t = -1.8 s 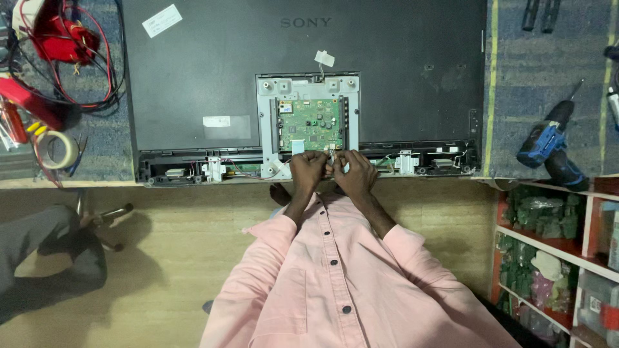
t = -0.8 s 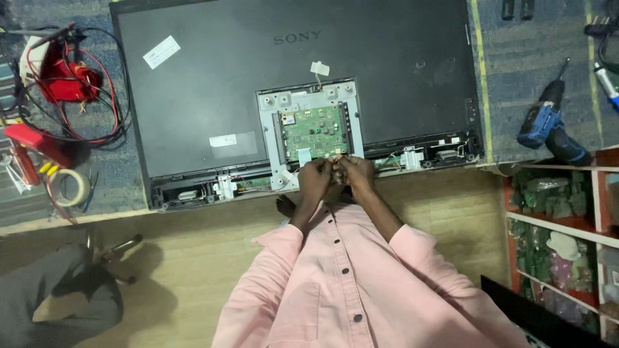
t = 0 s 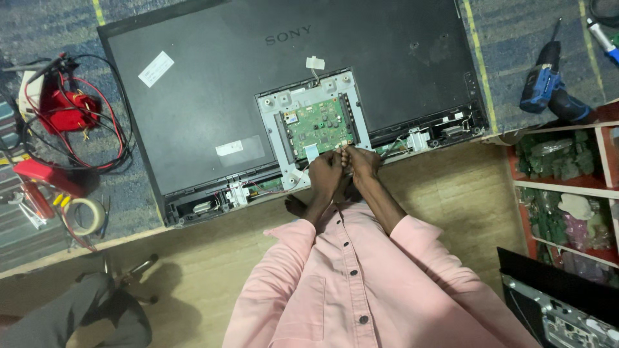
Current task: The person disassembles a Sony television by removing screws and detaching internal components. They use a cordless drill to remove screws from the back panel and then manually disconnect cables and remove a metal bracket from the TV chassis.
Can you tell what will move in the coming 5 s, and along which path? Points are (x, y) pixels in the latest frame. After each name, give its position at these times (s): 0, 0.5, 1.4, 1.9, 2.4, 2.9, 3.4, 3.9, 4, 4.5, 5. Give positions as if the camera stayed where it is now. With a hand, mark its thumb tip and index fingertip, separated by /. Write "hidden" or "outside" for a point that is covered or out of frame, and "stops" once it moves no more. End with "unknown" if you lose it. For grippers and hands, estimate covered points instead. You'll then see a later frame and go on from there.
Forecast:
blue and black cordless drill: (544, 89) (544, 89) (544, 89) (544, 89) (544, 89) (544, 89) (544, 89) (575, 73) (570, 77) (561, 86) outside
thin cable with white connector: (342, 151) (349, 160) (371, 172) (372, 168) (395, 156) (408, 147) (424, 135) stops
left hand: (338, 151)/(340, 158) (345, 159)/(340, 157) (358, 188)/(352, 171) (354, 186)/(353, 173) (396, 183)/(388, 163) (417, 157)/(402, 120) (286, 175)/(291, 158) (301, 166)/(303, 157) (306, 165)/(304, 156) (312, 167)/(307, 159) (328, 157)/(331, 150)
right hand: (345, 148)/(344, 152) (355, 167)/(351, 162) (400, 172)/(393, 164) (376, 163)/(362, 161) (399, 152)/(386, 139) (409, 148)/(397, 128) (492, 117)/(498, 101) (558, 97)/(596, 71) (546, 112)/(573, 71) (532, 109)/(561, 80) (554, 118)/(554, 119)

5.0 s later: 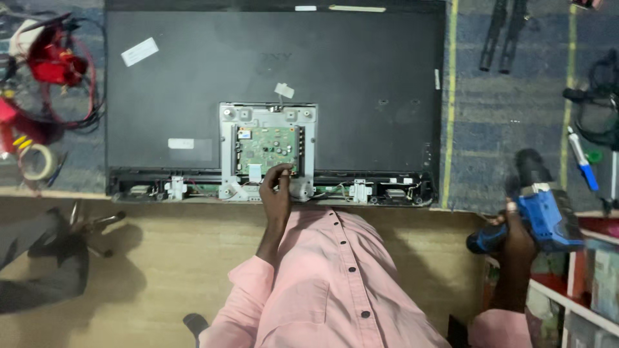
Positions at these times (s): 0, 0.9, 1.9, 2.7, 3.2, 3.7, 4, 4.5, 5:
blue and black cordless drill: (544, 215) (370, 249) (358, 226) (354, 217) (327, 187) (323, 180) (324, 186) (318, 188) (316, 186)
left hand: (285, 171)/(289, 165) (330, 182)/(330, 174) (327, 183)/(331, 171) (332, 180)/(332, 174) (335, 179)/(331, 173) (333, 180)/(334, 173) (326, 193)/(339, 183) (339, 199)/(330, 188) (331, 192)/(334, 181)
right hand: (504, 207)/(507, 207) (376, 259)/(385, 245) (374, 242)/(386, 230) (374, 237)/(387, 226) (376, 208)/(382, 197) (372, 202)/(380, 189) (375, 209)/(382, 194) (374, 211)/(379, 198) (370, 208)/(381, 195)

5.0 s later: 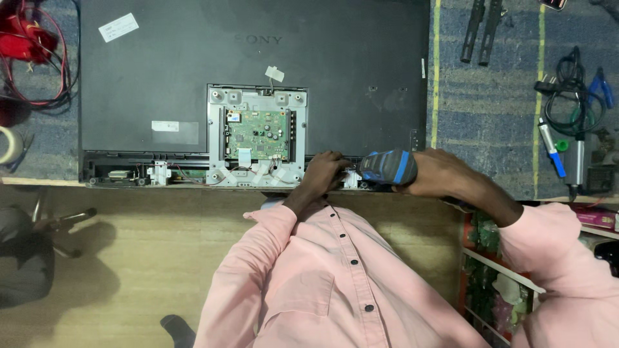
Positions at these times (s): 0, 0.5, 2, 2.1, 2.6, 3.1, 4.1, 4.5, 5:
blue and black cordless drill: (388, 168) (418, 176) (419, 197) (419, 197) (429, 201) (449, 211) (475, 251) (495, 224) (493, 174)
left hand: (348, 176)/(350, 164) (348, 162)/(347, 158) (339, 187)/(342, 179) (339, 188)/(342, 180) (341, 189)/(337, 185) (340, 184)/(334, 185) (345, 172)/(334, 173) (371, 181)/(366, 176) (367, 192)/(368, 184)
right hand: (399, 191)/(407, 178) (413, 204)/(422, 188) (412, 230)/(418, 212) (413, 230)/(421, 219) (415, 238)/(431, 234) (426, 244)/(432, 234) (440, 264)/(448, 257) (470, 235)/(484, 230) (488, 186)/(500, 165)

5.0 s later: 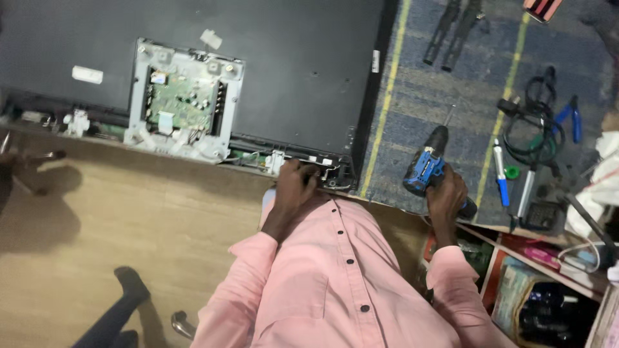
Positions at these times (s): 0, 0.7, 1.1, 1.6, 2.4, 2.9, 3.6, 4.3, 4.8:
blue and black cordless drill: (427, 169) (398, 183) stops
left hand: (315, 177)/(317, 170) (332, 183)/(332, 177) (336, 174)/(332, 168) (335, 167)/(335, 163) (343, 168)/(340, 161) (341, 167)/(340, 159) stops
right hand: (433, 183)/(446, 163) (345, 173)/(338, 168) (354, 163)/(339, 162) (356, 159)/(347, 158) (363, 154)/(350, 154) (358, 149)/(350, 144) (364, 155)/(349, 152) (358, 155)/(350, 150) (363, 153)/(350, 151)

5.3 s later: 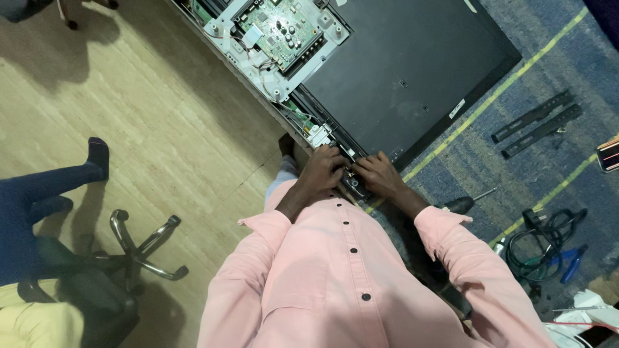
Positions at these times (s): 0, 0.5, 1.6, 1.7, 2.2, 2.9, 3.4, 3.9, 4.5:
left hand: (341, 170)/(346, 164) (348, 169)/(349, 161) (324, 167)/(333, 155) (320, 170)/(319, 157) (318, 171)/(320, 154) (316, 171)/(321, 153) (311, 172)/(311, 161) (308, 174)/(306, 159) (321, 181)/(323, 160)
right hand: (364, 173)/(353, 163) (368, 175)/(356, 165) (354, 205)/(364, 200) (353, 203)/(363, 200) (341, 197)/(350, 195) (327, 191)/(341, 183) (320, 184)/(336, 182) (318, 186)/(334, 180) (335, 195)/(344, 193)

